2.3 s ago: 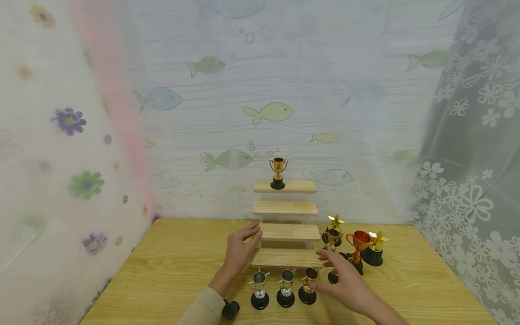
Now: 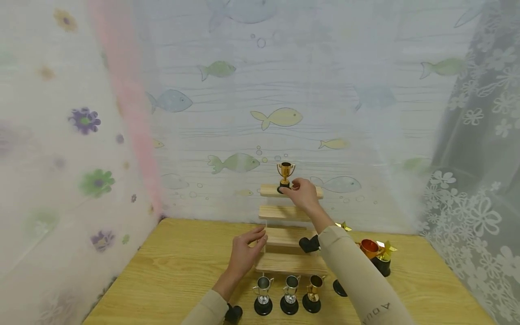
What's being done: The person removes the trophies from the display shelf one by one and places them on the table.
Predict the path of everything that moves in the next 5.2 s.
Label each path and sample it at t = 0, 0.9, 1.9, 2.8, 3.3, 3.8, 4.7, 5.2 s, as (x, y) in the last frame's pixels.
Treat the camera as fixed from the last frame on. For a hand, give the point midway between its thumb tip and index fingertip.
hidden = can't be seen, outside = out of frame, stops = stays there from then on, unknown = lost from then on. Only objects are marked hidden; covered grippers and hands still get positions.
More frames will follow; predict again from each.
small gold cup trophy with black base: (285, 178) (286, 178) (289, 181) (297, 188) (306, 198) (310, 207) (326, 230) (333, 252)
right hand: (285, 185) (281, 187) (284, 191) (293, 198) (301, 208) (305, 217) (319, 241) (328, 263)

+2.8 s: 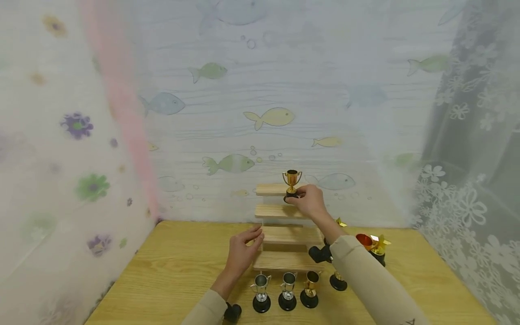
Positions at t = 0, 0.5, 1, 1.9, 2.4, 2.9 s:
small gold cup trophy with black base: (292, 186) (301, 196) (304, 205) (320, 226) (328, 248) (340, 272)
right hand: (287, 197) (296, 206) (300, 215) (313, 238) (323, 258) (334, 283)

